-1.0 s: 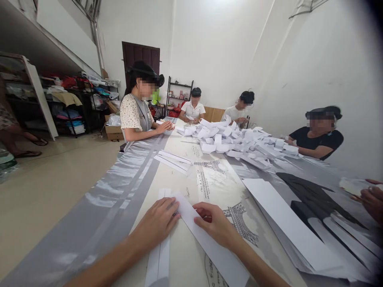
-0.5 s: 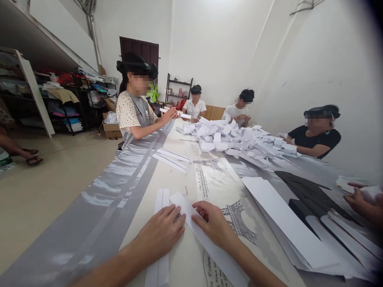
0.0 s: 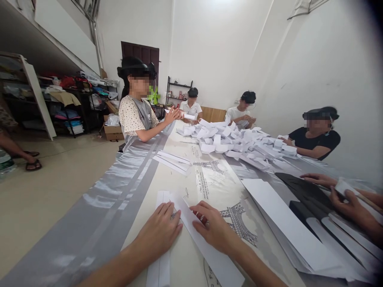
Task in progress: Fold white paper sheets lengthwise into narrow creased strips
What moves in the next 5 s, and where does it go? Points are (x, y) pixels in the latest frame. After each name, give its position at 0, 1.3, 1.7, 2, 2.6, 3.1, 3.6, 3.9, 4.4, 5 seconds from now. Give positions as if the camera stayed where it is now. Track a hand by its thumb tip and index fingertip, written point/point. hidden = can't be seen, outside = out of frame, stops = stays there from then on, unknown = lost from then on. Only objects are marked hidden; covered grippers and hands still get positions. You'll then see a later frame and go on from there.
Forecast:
left hand: (179, 223)/(180, 212) (177, 220)/(177, 215) (177, 219)/(177, 215) (175, 219)/(177, 215) (175, 213)/(175, 210) (175, 220)/(177, 211) stops
right hand: (195, 223)/(187, 214) (185, 229)/(177, 210) (186, 230)/(177, 212) (187, 232)/(177, 212) (187, 235)/(177, 213) (187, 235)/(177, 213) (187, 235)/(178, 215) (187, 236)/(178, 217) (188, 236)/(178, 220) (183, 238)/(175, 213)

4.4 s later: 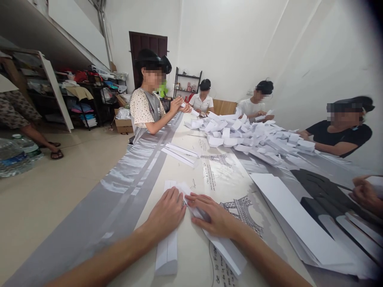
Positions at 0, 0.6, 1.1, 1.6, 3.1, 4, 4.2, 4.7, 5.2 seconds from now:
left hand: (184, 204)/(184, 196) (183, 205)/(184, 196) (184, 206)/(184, 195) (184, 205)/(186, 196) (197, 210)/(189, 193) (201, 213)/(189, 193) stops
right hand: (194, 221)/(185, 206) (190, 222)/(183, 200) (189, 222)/(182, 204) (189, 222)/(183, 203) (222, 262)/(209, 233) (241, 284)/(215, 258) outside/(213, 261) outside/(213, 267) (216, 240)/(205, 232)

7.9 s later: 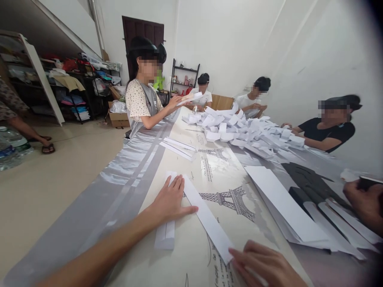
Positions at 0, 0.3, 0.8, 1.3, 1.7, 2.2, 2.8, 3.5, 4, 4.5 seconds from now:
white paper sheet: (203, 213) (204, 210) (202, 200) (206, 194) (204, 184) (198, 207) (198, 208) (194, 208) stops
left hand: (199, 209)/(188, 180) (195, 200)/(185, 182) (177, 188)/(178, 177) (180, 184)/(177, 165) (185, 199)/(192, 200) (195, 211)/(196, 203) (184, 194)/(181, 184) (184, 195)/(181, 187) (179, 190)/(180, 185) (178, 190)/(181, 180)

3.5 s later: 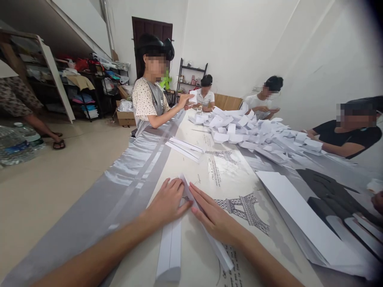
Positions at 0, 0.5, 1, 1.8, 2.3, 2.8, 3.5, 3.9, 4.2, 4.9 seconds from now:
white paper sheet: (202, 216) (201, 216) (202, 217) (203, 218) (203, 218) (205, 219) (208, 227) (206, 220) (206, 223) (208, 226)
left hand: (191, 200)/(187, 191) (185, 195)/(187, 188) (185, 195)/(188, 183) (190, 196)/(190, 182) (190, 192)/(189, 182) (199, 201)/(191, 183) (198, 196)/(191, 181) (196, 194)/(191, 180) (193, 188)/(190, 185) (188, 189)/(189, 189)
right hand: (193, 209)/(189, 187) (190, 212)/(187, 190) (188, 216)/(187, 191) (188, 219)/(188, 191) (195, 228)/(192, 197) (215, 261)/(207, 222) outside/(227, 270) (213, 227)/(207, 218) (208, 220)/(202, 213) (195, 199)/(191, 192)

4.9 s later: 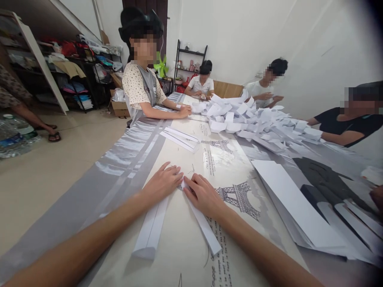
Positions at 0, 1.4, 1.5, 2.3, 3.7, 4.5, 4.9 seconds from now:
white paper sheet: (199, 214) (206, 197) (206, 197) (205, 192) (192, 178) stops
left hand: (180, 178)/(182, 178) (183, 188)/(187, 191) (183, 188)/(187, 191) (183, 187)/(181, 189) (162, 170)/(162, 177) (166, 173)/(164, 179) (160, 169)/(157, 174)
right hand: (187, 189)/(184, 182) (197, 193)/(193, 191) (196, 193)/(193, 193) (196, 187)/(193, 193) (224, 183)/(223, 185) (225, 182)/(224, 186) (230, 184)/(229, 187)

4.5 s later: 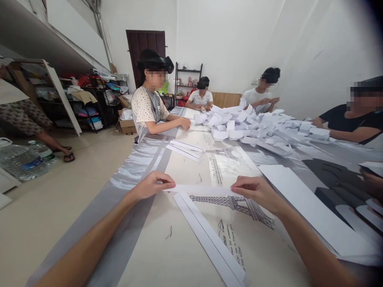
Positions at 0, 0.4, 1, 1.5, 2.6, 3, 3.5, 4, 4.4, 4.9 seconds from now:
white paper sheet: (200, 191) (200, 188) (203, 181) (202, 181) (205, 188) (199, 211) (193, 207) (193, 208) (194, 211) (195, 212)
folded white paper strip: (203, 232) (203, 232) (203, 232) (203, 232) (202, 228) (183, 207) (181, 207) stops
left hand: (176, 184)/(175, 190) (171, 180)/(168, 186) (173, 172)/(174, 174) (173, 172)/(169, 179) (194, 203)/(189, 197) (184, 187)/(180, 175) (186, 192)/(184, 177) (187, 194)/(186, 179) (186, 190)/(188, 181) (188, 191)/(190, 180)
right hand: (233, 190)/(233, 194) (239, 191)/(239, 195) (229, 189)/(224, 182) (230, 189)/(230, 186) (218, 203)/(211, 191) (201, 220)/(195, 205) (205, 252)/(191, 234) (203, 234)/(196, 241) (198, 242)/(191, 247) (198, 243)/(194, 250)

